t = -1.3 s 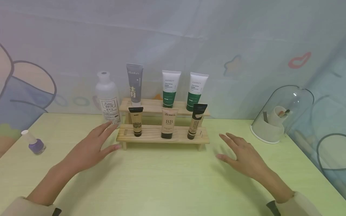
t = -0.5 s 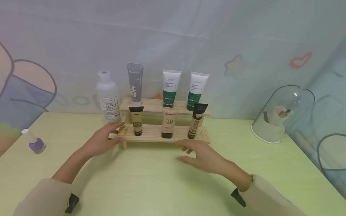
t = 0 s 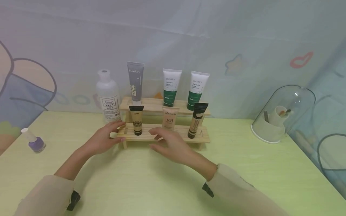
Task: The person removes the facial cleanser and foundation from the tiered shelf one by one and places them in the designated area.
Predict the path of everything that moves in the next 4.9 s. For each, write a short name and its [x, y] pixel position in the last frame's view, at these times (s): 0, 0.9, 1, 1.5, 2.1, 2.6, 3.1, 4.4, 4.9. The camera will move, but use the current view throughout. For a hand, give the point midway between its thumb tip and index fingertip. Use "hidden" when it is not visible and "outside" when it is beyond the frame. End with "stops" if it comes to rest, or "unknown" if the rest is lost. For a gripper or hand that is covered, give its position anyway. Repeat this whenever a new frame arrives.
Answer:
small gold foundation tube with black cap: [137, 121] [137, 119] [137, 120] [138, 124] [155, 143] [197, 146] [227, 132] [218, 128] [219, 128]
right hand: [150, 138] [139, 125] [138, 124] [139, 128] [156, 145] [194, 147] [224, 134] [216, 126] [217, 126]

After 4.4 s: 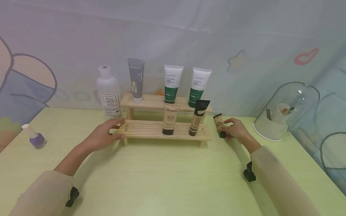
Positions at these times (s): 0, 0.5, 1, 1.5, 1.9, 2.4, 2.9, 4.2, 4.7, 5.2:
beige BB cream tube: [170, 119] [170, 119] [170, 119] [170, 119] [170, 119] [170, 119] [170, 119] [170, 119] [171, 120] [175, 125]
right hand: [217, 124] [219, 124] [221, 126] [219, 129] [208, 134] [191, 137] [177, 132] [170, 123] [171, 124] [176, 127]

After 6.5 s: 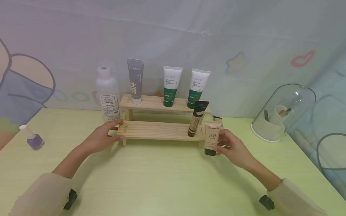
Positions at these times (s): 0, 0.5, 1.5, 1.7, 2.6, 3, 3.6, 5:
beige BB cream tube: [212, 139] [230, 130] [232, 134] [231, 133] [227, 127] stops
right hand: [209, 140] [227, 131] [230, 132] [230, 131] [227, 130] [228, 130] [222, 126] [193, 126]

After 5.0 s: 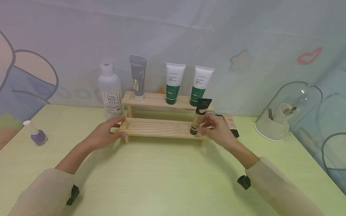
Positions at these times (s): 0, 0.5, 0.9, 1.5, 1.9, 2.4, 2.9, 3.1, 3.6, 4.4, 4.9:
black and tan concealer foundation tube: [199, 116] [200, 118] [205, 119] [222, 120] [235, 124] [245, 128] [245, 133] [244, 134] [242, 132] [240, 128] [240, 127]
right hand: [196, 124] [195, 124] [200, 125] [217, 127] [230, 129] [240, 131] [240, 134] [240, 133] [238, 132] stops

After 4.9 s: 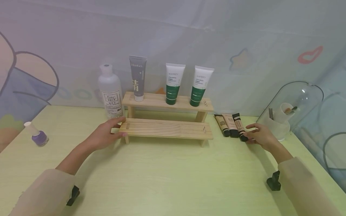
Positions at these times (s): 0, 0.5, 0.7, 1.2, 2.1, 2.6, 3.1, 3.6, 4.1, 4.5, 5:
right hand: [239, 129] [241, 128] [241, 127] [233, 124] [210, 123] [194, 121] [175, 117] [162, 111] [149, 101] [147, 96] [143, 93]

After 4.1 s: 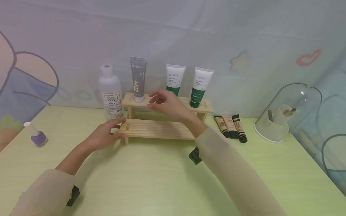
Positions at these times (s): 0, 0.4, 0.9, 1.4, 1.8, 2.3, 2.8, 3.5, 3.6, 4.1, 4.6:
gray facial cleanser tube: [138, 79] [138, 79] [138, 79] [139, 79] [139, 78] [139, 79] [139, 79] [146, 84] [148, 86] [157, 97] [171, 107]
right hand: [149, 102] [147, 97] [143, 94] [140, 91] [141, 89] [140, 90] [141, 90] [147, 94] [149, 95] [158, 104] [170, 112]

